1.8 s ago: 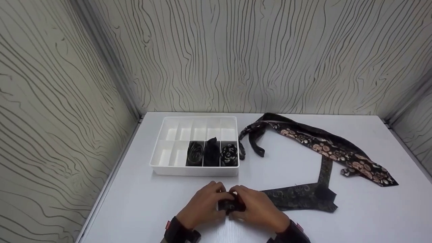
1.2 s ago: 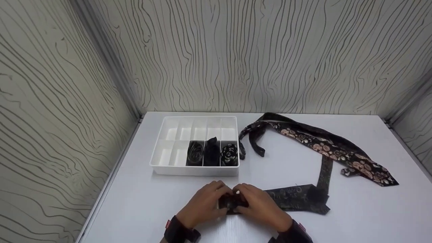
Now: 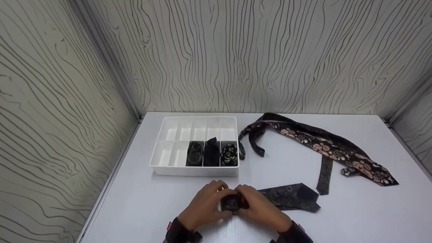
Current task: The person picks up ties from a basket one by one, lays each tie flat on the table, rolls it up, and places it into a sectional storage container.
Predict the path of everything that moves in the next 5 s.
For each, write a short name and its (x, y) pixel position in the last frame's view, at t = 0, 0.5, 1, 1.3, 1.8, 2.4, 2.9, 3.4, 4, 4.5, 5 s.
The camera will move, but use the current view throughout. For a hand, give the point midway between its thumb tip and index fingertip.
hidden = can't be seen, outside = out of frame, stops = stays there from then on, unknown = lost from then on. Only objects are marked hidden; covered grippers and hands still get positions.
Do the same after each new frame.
dark green patterned tie: (236, 202) (236, 202) (236, 202) (237, 202) (240, 203) (241, 204) (243, 204) stops
left hand: (237, 210) (238, 211) (240, 209) (243, 209) (246, 211) (244, 210) (243, 208) (246, 209) (250, 209) stops
right hand: (238, 208) (239, 208) (239, 209) (239, 208) (244, 209) (248, 210) (255, 206) (252, 210) (250, 209) stops

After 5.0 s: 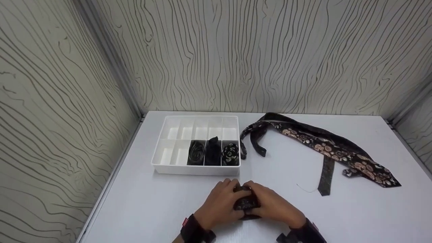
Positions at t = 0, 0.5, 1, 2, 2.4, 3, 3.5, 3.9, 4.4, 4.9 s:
dark green patterned tie: (247, 203) (248, 204) (247, 200) (239, 185) (234, 175) (206, 126) (202, 122) (203, 123) (202, 125) (203, 127)
left hand: (252, 206) (253, 208) (246, 195) (245, 186) (242, 179) (213, 131) (208, 126) (208, 128) (207, 129) (208, 136)
right hand: (250, 205) (252, 207) (255, 207) (249, 186) (246, 178) (242, 159) stops

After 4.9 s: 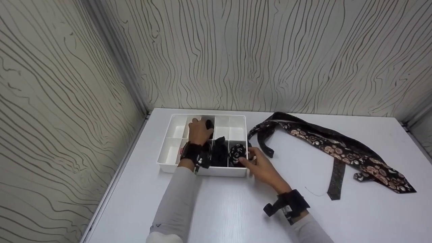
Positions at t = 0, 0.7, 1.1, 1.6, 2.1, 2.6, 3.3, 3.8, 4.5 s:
black and pink floral tie: (330, 148) (330, 148) (329, 149) (322, 154) (281, 178) (273, 182) (272, 201) (274, 197) (280, 196)
left hand: (215, 135) (242, 150) (257, 170) (254, 175) (202, 170) (179, 172) (171, 179) (172, 184) (181, 186)
right hand: (249, 159) (265, 159) (259, 159) (262, 172) (302, 185) (341, 190) (364, 222) (373, 207) (264, 207)

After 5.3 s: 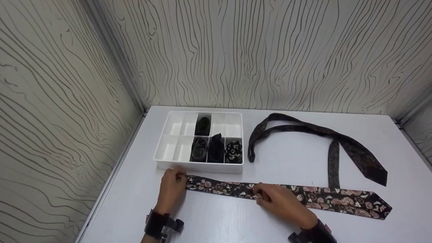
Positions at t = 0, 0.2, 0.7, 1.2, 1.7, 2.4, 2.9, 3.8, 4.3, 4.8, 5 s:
left hand: (191, 181) (191, 181) (200, 183) (201, 189) (203, 192) (204, 195) (210, 196) (214, 200) (216, 199) (216, 201) (216, 203)
right hand: (260, 202) (259, 203) (218, 201) (211, 198) (206, 194) (206, 196) (211, 197) (214, 199) (219, 200) stops

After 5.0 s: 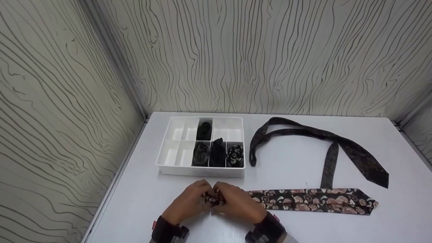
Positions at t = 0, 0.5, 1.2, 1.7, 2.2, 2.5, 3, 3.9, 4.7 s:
black and pink floral tie: (290, 200) (289, 199) (287, 200) (284, 200) (284, 201) (284, 201) (282, 201) (278, 200) (276, 199)
left hand: (218, 207) (222, 208) (224, 207) (225, 211) (223, 210) (228, 211) stops
right hand: (219, 207) (222, 208) (223, 207) (224, 211) (231, 211) (229, 209) (228, 212) (229, 212) (232, 211)

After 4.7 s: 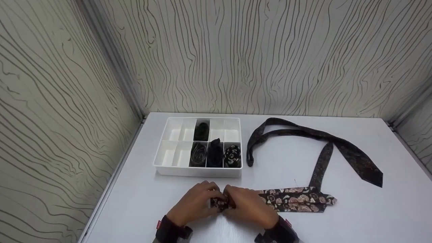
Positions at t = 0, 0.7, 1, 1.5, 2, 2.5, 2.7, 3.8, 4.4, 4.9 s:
black and pink floral tie: (273, 199) (273, 198) (272, 197) (271, 197) (270, 196) (271, 196) (269, 195) (235, 202) stops
left hand: (229, 211) (230, 209) (230, 210) (233, 211) (235, 212) (238, 211) (238, 212) (242, 211) stops
right hand: (230, 212) (230, 209) (230, 211) (233, 211) (233, 212) (238, 210) (237, 210) (237, 209) (239, 212) (241, 212)

